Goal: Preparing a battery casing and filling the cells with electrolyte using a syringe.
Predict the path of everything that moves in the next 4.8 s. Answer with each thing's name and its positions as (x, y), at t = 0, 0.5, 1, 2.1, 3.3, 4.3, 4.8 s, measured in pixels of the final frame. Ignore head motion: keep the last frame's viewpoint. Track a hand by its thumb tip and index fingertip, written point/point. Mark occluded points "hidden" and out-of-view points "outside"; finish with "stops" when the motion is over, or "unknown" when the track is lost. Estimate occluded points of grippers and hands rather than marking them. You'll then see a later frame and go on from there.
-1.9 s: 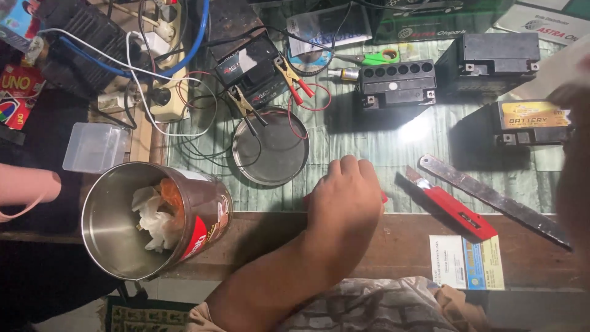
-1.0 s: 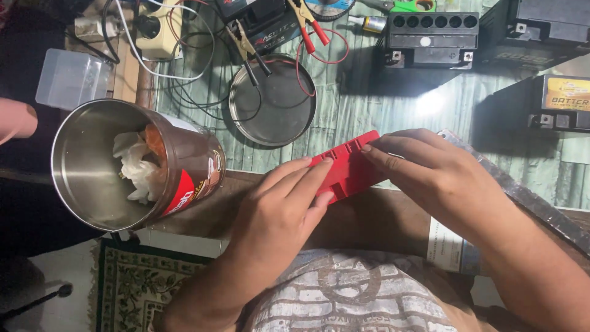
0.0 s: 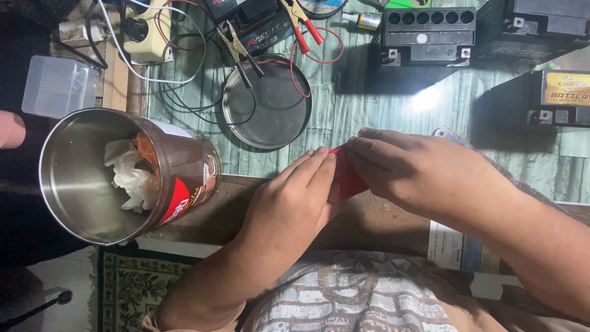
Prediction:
red-topped battery: (347, 173) (351, 173) hidden (351, 172) (332, 172) (339, 165) (341, 163)
red cell cap strip: (347, 172) hidden hidden (350, 170) (329, 175) hidden hidden
left hand: (318, 188)/(332, 160) (323, 170)/(331, 173) (327, 170)/(327, 166) (320, 182)/(328, 147) (340, 185)/(316, 149) (334, 192)/(319, 148) (334, 187)/(321, 152)
right hand: (370, 163)/(353, 150) (377, 170)/(360, 160) (365, 155)/(364, 162) (380, 158)/(363, 146) (326, 181)/(359, 162) (321, 194)/(340, 179) (308, 179)/(332, 168)

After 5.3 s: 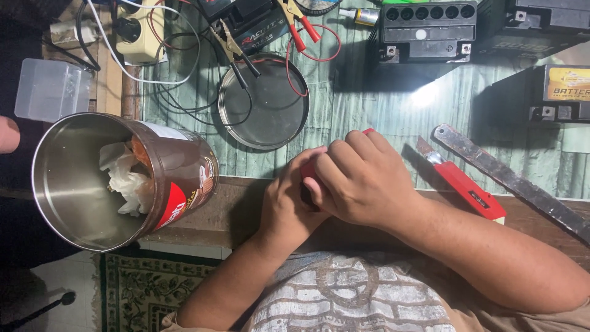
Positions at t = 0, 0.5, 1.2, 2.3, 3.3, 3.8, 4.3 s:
red-topped battery: (338, 163) (347, 169) (349, 174) (354, 177) stops
red cell cap strip: hidden (346, 170) (350, 177) (368, 148) (357, 79) stops
red utility knife: (465, 185) (465, 185) (465, 185) (465, 185) (455, 173) (460, 146) (473, 151)
left hand: (330, 186)/(319, 153) (349, 202)/(328, 148) (353, 207)/(334, 152) (313, 173)/(321, 139) (336, 204)/(334, 147) (345, 207)/(335, 140) (341, 205)/(332, 140)
right hand: (306, 178)/(333, 170) (375, 183)/(368, 173) (372, 198)/(362, 188) (401, 158)/(406, 153) (460, 201)/(477, 182) (480, 159)/(458, 147) (473, 130)/(458, 151)

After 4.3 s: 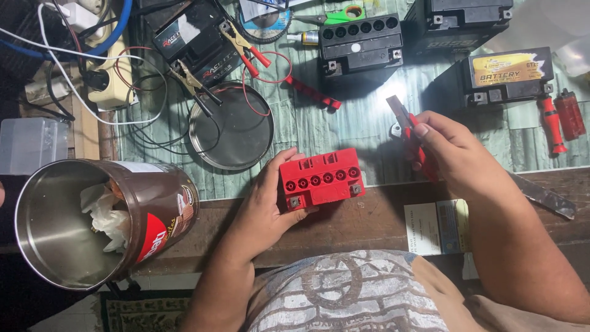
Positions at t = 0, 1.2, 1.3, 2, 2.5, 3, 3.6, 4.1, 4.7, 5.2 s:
red utility knife: (417, 143) (421, 170) (419, 170) (410, 174) (411, 174) (421, 183) (406, 181) (403, 181) (394, 175) (398, 177)
left hand: (312, 210)/(294, 152) (399, 216)/(396, 211) (405, 215)/(400, 214) (392, 213)/(393, 219) (402, 214)/(411, 201) (409, 224)/(417, 209) (396, 222)/(395, 220) (389, 221)/(401, 209) (381, 224)/(378, 210) (379, 224)/(380, 173)
right hand: (418, 124)/(410, 144) (436, 174)/(440, 191) (425, 171)/(435, 183) (414, 182)/(425, 166) (410, 222)/(406, 203) (416, 212)/(419, 187) (402, 213)/(410, 190) (397, 202)/(409, 196) (395, 202)/(403, 200) (402, 197)/(404, 199)

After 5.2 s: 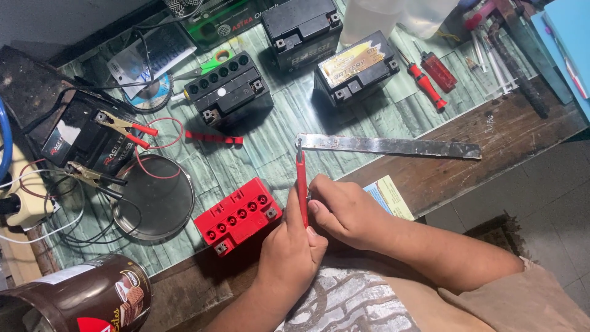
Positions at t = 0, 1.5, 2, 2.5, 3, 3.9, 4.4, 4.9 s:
red utility knife: (301, 187) (355, 178) (406, 116) (404, 120) stops
translucent container with open flip lid: (371, 18) (371, 18) (371, 18) (371, 18) outside outside (333, 61) (289, 101)
left hand: (311, 233)/(294, 186) (355, 247)/(324, 190) (250, 247)/(194, 214) (252, 241)/(200, 204) (251, 240)/(212, 206) stops
right hand: (311, 204)/(320, 202) (349, 181)/(342, 167) (416, 131)/(408, 102) (445, 26)/outside (377, 12)/outside outside/(459, 15) (326, 100)/(326, 31) (280, 127)/(278, 78)

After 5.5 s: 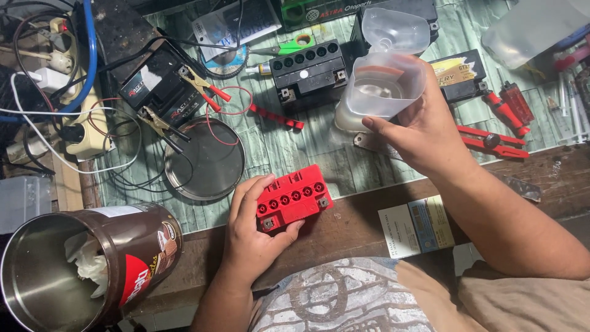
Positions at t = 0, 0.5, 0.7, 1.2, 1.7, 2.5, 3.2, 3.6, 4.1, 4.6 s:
red-topped battery: (292, 198) (290, 197) (295, 195) (302, 186) (286, 192) stops
small clear syringe: hidden hidden hidden hidden (297, 186) (255, 186) (244, 197) stops
left hand: (298, 220)/(272, 178) (300, 222)/(273, 178) (303, 220)/(277, 175) (310, 211)/(281, 162) (207, 183)/(232, 160) (225, 171)/(250, 164) (243, 191)/(254, 174) (265, 199)/(258, 189) (266, 205)/(260, 194) (261, 197)/(259, 193)
right hand: (367, 121)/(389, 57) (441, 147)/(446, 101) (558, 121)/(570, 105) (428, 277)/(417, 266) (323, 184)/(312, 181) (271, 177)/(254, 181) (260, 206)/(242, 197) (257, 208)/(244, 197) (247, 199)/(242, 188) (248, 199)/(237, 202)

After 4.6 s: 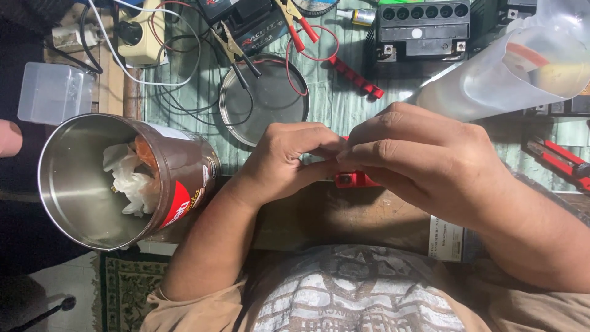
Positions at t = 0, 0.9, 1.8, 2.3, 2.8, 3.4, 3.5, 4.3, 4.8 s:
small clear syringe: (343, 155) (347, 157) (349, 160) (347, 157) (364, 157) (367, 157) (367, 157) (369, 155) (377, 154)
left hand: (347, 162)/(345, 157) (349, 167)/(351, 155) (346, 166)/(355, 156) (348, 169)/(349, 161) (360, 164)/(370, 154) (363, 163)/(370, 159) (361, 161)/(371, 159) (359, 166)/(367, 143) (361, 167)/(368, 148)
right hand: (362, 161)/(343, 161) (361, 160)/(354, 155) (367, 170)/(358, 164) (361, 171)/(352, 160) (378, 166)/(371, 160) (381, 170)/(373, 163) (384, 166)/(374, 162) (378, 170)/(373, 153) (387, 160)/(400, 153)

